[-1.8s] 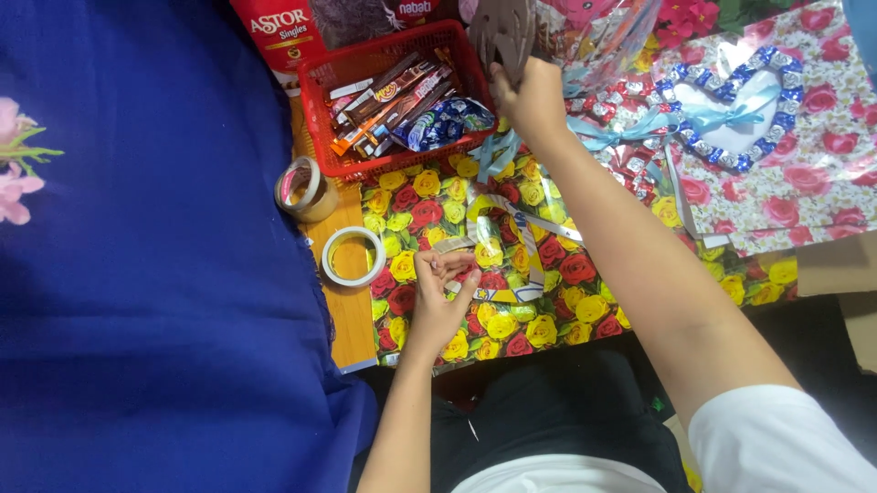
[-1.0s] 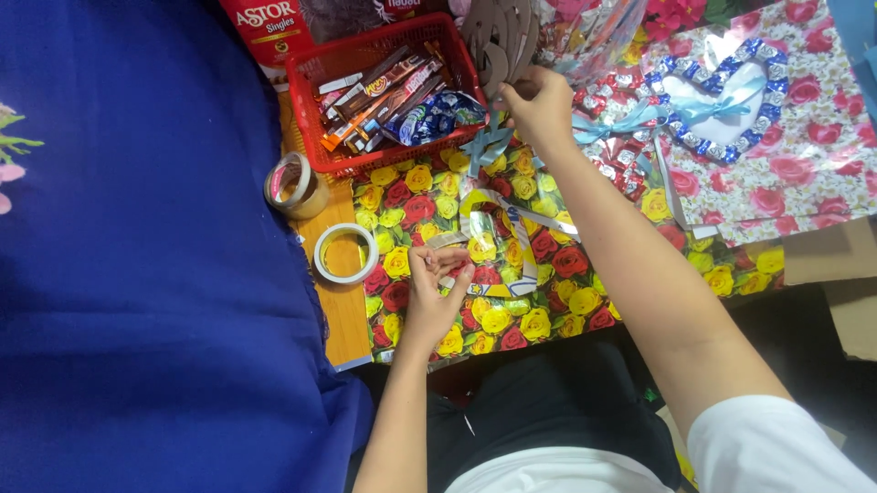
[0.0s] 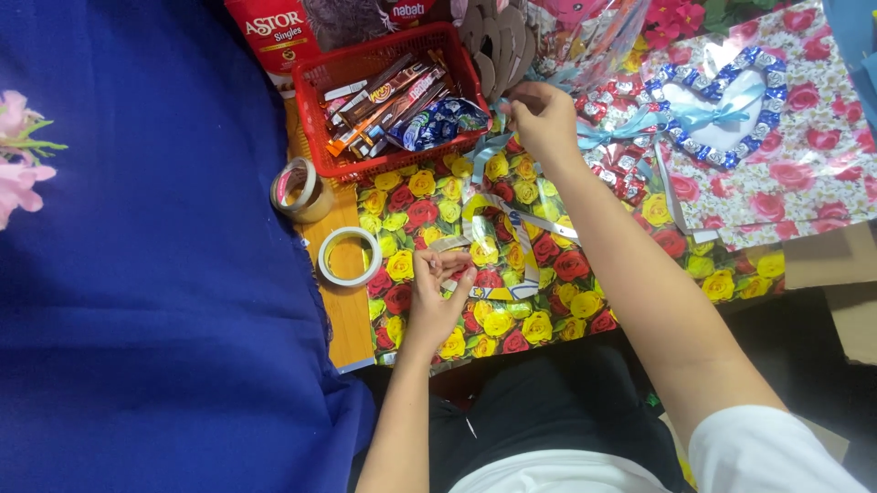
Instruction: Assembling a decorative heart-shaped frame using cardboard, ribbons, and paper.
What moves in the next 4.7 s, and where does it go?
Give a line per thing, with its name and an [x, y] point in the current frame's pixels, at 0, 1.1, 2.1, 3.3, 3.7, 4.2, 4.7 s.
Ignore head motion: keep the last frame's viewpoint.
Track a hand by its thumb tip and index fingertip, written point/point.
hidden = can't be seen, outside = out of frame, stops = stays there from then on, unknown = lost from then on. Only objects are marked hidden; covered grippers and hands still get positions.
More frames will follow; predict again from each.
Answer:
heart-shaped cardboard frame with yellow print: [488, 249] [488, 249] [465, 268] [464, 264] [468, 263] [477, 258] [470, 269]
loose light blue ribbon: [493, 137] [503, 122] [522, 89] stops
black-handled scissors: [554, 227] [554, 227] [556, 212] [617, 180] stops
left hand: [472, 272]/[447, 266] [432, 256]/[410, 266] [425, 239]/[421, 240] [435, 242]/[422, 240] stops
right hand: [518, 99]/[507, 97] [513, 154]/[508, 153] [569, 235]/[561, 224] [439, 117]/[444, 129] [434, 111]/[447, 126] [441, 116]/[446, 111] [489, 156]/[485, 147]

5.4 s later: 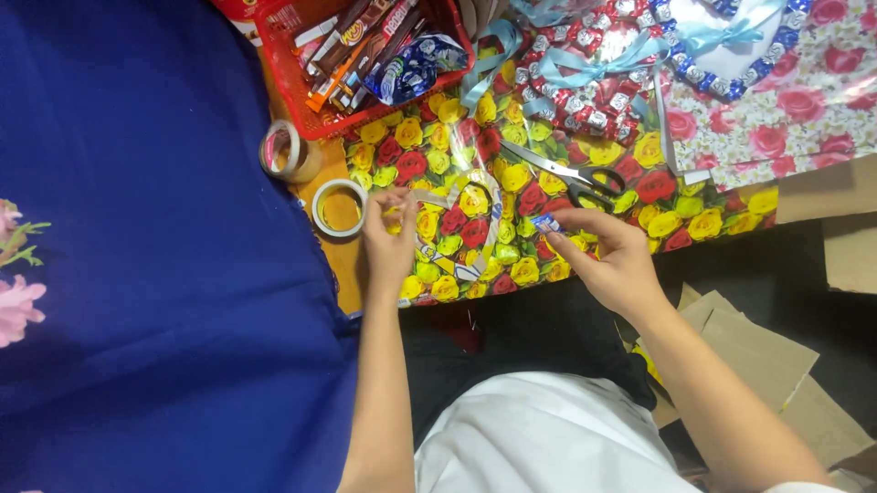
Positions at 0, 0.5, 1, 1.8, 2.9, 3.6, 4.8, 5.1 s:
small blue wrapped candy: [545, 223] [506, 234] [485, 232] [456, 242] [473, 267] [473, 260] [506, 240] [504, 239]
left hand: [414, 203]/[400, 206] [474, 291]/[516, 246] [482, 291]/[508, 234] [459, 252]/[467, 238] [485, 263]/[479, 256] [492, 260]/[481, 251] [504, 264]/[499, 232] [501, 261]/[496, 234]
right hand: [553, 239]/[552, 215] [521, 257]/[523, 238] [508, 250]/[501, 242] [487, 264]/[475, 256] [492, 258]/[471, 259] [501, 265]/[495, 232] [518, 249]/[515, 228] [516, 254]/[527, 225]

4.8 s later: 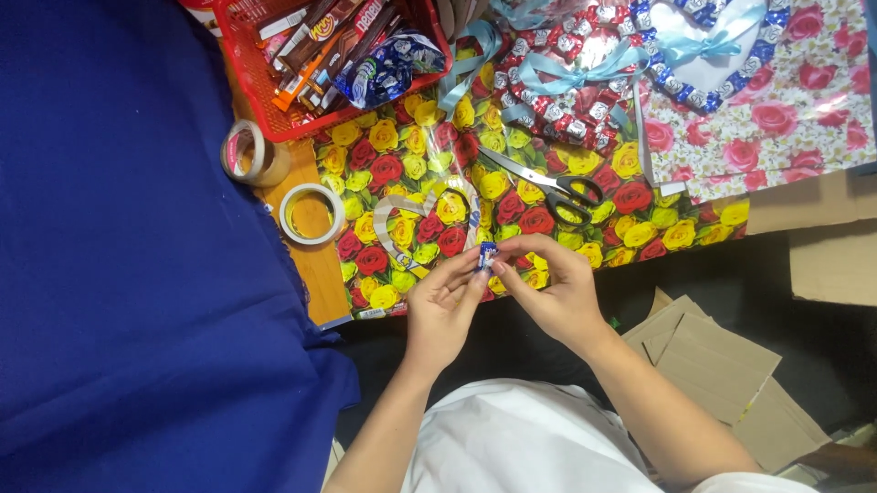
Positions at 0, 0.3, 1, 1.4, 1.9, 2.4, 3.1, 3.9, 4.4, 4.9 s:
small blue wrapped candy: [486, 256] [484, 255] [489, 261] [488, 265] [487, 262] [480, 263] [473, 280] [459, 259] [459, 274] [508, 239]
left hand: [484, 279]/[479, 246] [481, 277]/[476, 248] [488, 277]/[486, 249] [488, 282]/[488, 255] [478, 277]/[480, 254] [471, 278]/[472, 256] [467, 283]/[455, 245] [440, 267]/[427, 237] [445, 279]/[437, 253] [423, 250]/[409, 224]
right hand: [499, 267]/[496, 246] [497, 272]/[508, 243] [500, 270]/[512, 255] [499, 271]/[518, 249] [484, 276]/[491, 256] [507, 246]/[503, 239] [481, 285]/[473, 279] [484, 294]/[480, 296] [474, 285]/[461, 262] [509, 244]/[507, 229]

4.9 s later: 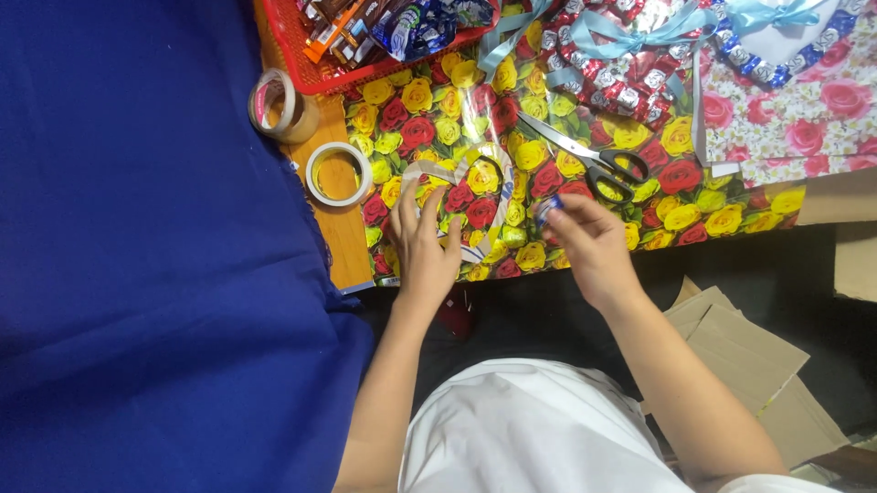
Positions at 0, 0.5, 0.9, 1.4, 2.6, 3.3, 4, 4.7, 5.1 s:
heart-shaped cardboard frame with yellow print: [459, 200] [469, 230] [462, 230] [459, 230] [465, 235] [463, 240] [472, 248] [478, 264] [495, 272]
small blue wrapped candy: [548, 210] [528, 214] [491, 218] [476, 218] [485, 222] [485, 228] [493, 231] [493, 239] [500, 243]
left hand: [455, 217]/[443, 190] [460, 223]/[471, 201] [490, 240]/[480, 210] [487, 242]/[476, 207] [484, 231]/[474, 207] [477, 229]/[471, 212] [480, 241]/[475, 214] [494, 239]/[491, 229] [499, 249]/[489, 240]
right hand: [549, 215]/[548, 199] [526, 226]/[529, 203] [497, 225]/[496, 213] [484, 221]/[485, 215] [502, 228]/[488, 216] [514, 234]/[494, 229] [512, 239]/[492, 220] [506, 245]/[499, 237] [511, 230]/[505, 231]

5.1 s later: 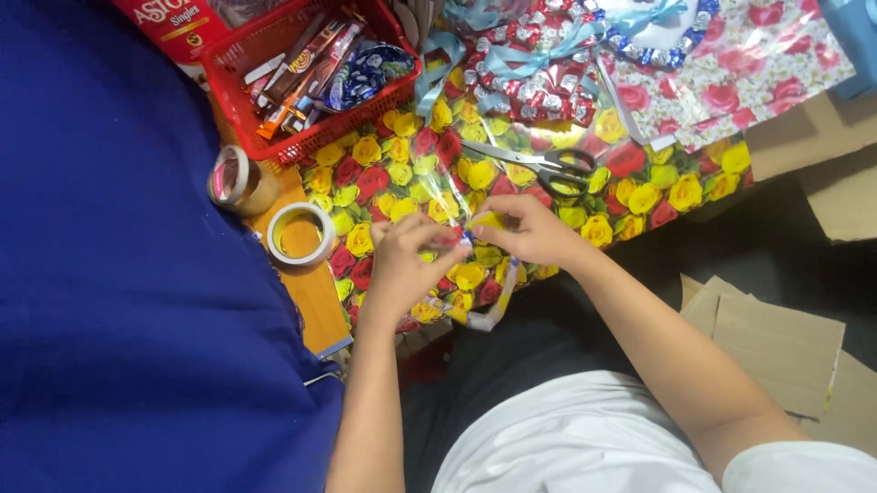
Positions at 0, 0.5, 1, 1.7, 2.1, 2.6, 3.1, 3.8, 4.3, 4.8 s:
heart-shaped cardboard frame with yellow print: [466, 270] [452, 260] [450, 253] [452, 239] [447, 236] [444, 232] [454, 231] stops
small blue wrapped candy: [465, 241] [456, 236] [453, 229] [447, 220] [433, 217] stops
small blue wrapped candy: hidden hidden hidden hidden hidden hidden [381, 79] [467, 235] stops
white tape roll: [300, 234] [300, 234] [300, 234] [300, 234] [300, 234] [300, 234] [300, 234] [298, 225] [462, 217] [433, 227]
left hand: [466, 250]/[454, 245] [455, 245]/[453, 240] [452, 237]/[452, 222] [447, 229]/[441, 215] [430, 219]/[426, 207] [418, 218]/[423, 210] [400, 212]/[403, 208] [321, 231]/[298, 209] [456, 250]/[451, 213] [456, 230]/[440, 205]
right hand: [473, 226]/[467, 230] [472, 228]/[467, 229] [477, 212]/[463, 193] [482, 199]/[466, 176] [441, 154]/[417, 134] [357, 94]/[377, 93] [382, 89]/[385, 74] [479, 234]/[470, 207] [503, 237]/[486, 193] [540, 193]/[527, 169]

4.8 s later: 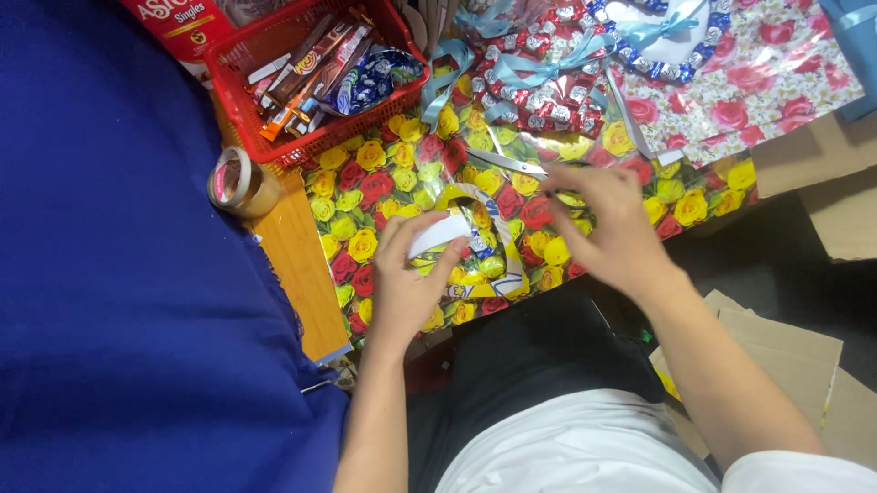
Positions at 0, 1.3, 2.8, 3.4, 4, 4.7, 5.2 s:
black-handled scissors: [540, 171] [579, 166] [574, 294] [577, 293] [575, 295] [585, 231] [509, 293]
white tape roll: [438, 236] [404, 237] [443, 278] [448, 280] [450, 284] [440, 256] [433, 252]
left hand: [464, 243]/[448, 216] [425, 248]/[418, 220] [470, 296]/[468, 262] [474, 298]/[474, 264] [477, 303]/[479, 267] [458, 262]/[450, 233] [462, 253]/[448, 219]
right hand: [550, 206]/[538, 181] [611, 197]/[587, 142] [602, 313]/[562, 323] [601, 318]/[567, 322] [601, 320]/[571, 322] [598, 265]/[570, 260] [500, 334]/[490, 286]

